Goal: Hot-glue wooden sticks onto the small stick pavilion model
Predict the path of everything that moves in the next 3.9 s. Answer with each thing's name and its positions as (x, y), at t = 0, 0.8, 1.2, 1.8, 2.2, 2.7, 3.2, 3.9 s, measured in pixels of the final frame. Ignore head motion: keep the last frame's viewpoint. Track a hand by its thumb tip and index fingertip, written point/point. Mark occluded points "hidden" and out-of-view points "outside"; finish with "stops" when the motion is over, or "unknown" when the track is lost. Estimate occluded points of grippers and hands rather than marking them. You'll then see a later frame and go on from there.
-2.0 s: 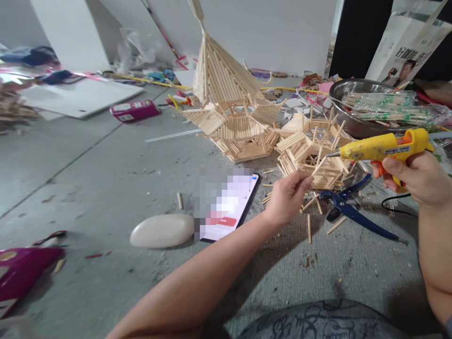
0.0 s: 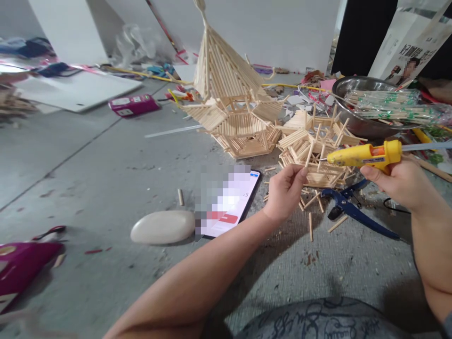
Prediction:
yellow hot glue gun: (369, 155) (363, 155) (362, 156) (367, 153) (389, 149) (360, 154) (358, 154) (401, 136)
left hand: (306, 171)/(306, 180) (307, 172)/(307, 180) (306, 172)/(306, 180) (308, 173)/(307, 181) (310, 172)/(308, 183) (310, 171)/(308, 183) (310, 172)/(308, 183) (316, 171)/(312, 183)
right hand: (361, 168)/(363, 174) (354, 168)/(355, 169) (354, 169)/(355, 171) (360, 166)/(362, 167) (380, 162)/(380, 172) (353, 167)/(355, 166) (352, 167)/(355, 165) (399, 143)/(387, 154)

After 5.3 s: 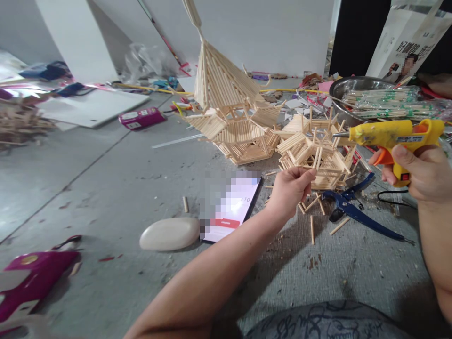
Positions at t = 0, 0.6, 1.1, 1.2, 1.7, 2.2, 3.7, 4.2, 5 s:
left hand: (318, 170)/(311, 183) (316, 172)/(310, 187) (316, 173)/(311, 183) (316, 175)/(310, 182) (321, 175)/(315, 159) (320, 174)/(318, 159) (310, 175)/(313, 161) (309, 177)/(310, 171) (279, 200)/(277, 203)

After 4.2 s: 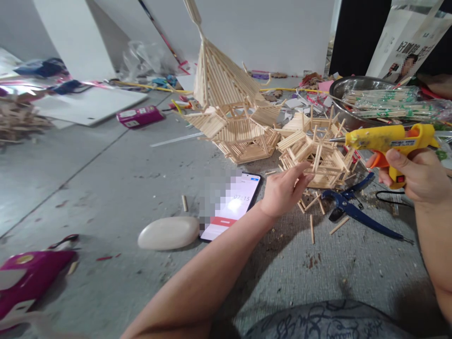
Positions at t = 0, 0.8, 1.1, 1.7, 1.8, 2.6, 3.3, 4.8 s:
short wooden stick: hidden hidden hidden hidden hidden (308, 170) (313, 158) (281, 174)
left hand: (309, 176)/(309, 170) (279, 199)/(277, 202) (276, 188)/(275, 191) (282, 184)/(286, 185) (282, 186)/(285, 187) (304, 181)/(304, 190) (313, 168)/(313, 180) (288, 190)/(280, 197)

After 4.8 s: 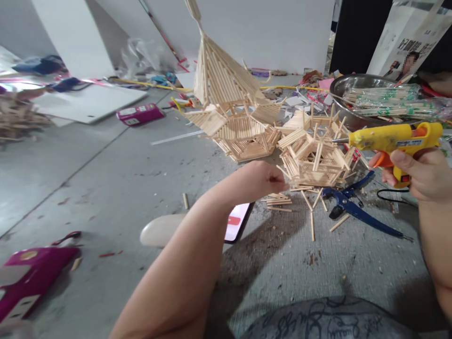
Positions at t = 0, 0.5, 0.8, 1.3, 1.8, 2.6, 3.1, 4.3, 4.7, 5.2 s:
short wooden stick: hidden hidden hidden hidden (302, 182) (313, 161) (314, 158) (313, 158) (317, 161) (317, 161)
left hand: (289, 187)/(281, 195) (275, 189)/(278, 194) (274, 191)/(276, 196) (279, 194)/(279, 200) (307, 190)/(307, 188) (313, 170)/(311, 180) (314, 166)/(315, 177) (307, 171)/(309, 175) stops
right hand: (391, 154)/(381, 160) (392, 154)/(382, 160) (391, 155)/(381, 160) (391, 154)/(381, 161) (391, 154)/(383, 161) (390, 155)/(380, 161) (388, 155)/(379, 159) (389, 152)/(381, 158) (384, 156)/(377, 162) (382, 158)/(376, 159)

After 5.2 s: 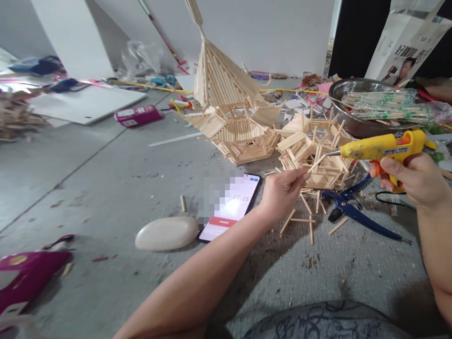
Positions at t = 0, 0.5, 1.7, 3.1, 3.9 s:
yellow hot glue gun: (385, 148) (384, 149) (374, 153) (348, 148) (347, 148)
short wooden stick: (316, 164) (315, 164) (312, 160) (304, 155) (305, 155)
right hand: (379, 161)/(374, 162) (380, 160)/(377, 165) (371, 165)/(370, 173) (340, 161)/(347, 154) (339, 160)/(349, 157)

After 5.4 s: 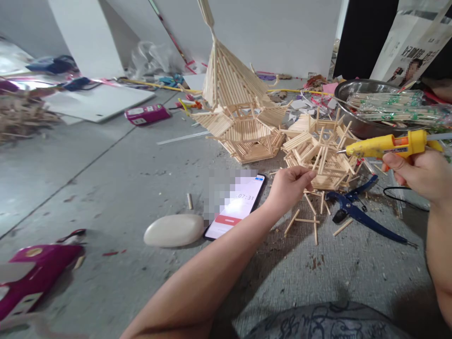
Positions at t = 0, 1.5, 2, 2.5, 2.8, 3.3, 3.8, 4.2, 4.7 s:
yellow hot glue gun: (387, 147) hidden (386, 151) (388, 151) (388, 151) (387, 152) (387, 151) (392, 149) (397, 144)
left hand: (316, 173)/(313, 184) (318, 167)/(319, 178) (322, 171)/(318, 179) (322, 177)/(313, 187) (320, 176)/(309, 189) (318, 173)/(308, 184) (320, 180)/(312, 162) (318, 175)/(314, 162) (312, 172)/(307, 168)

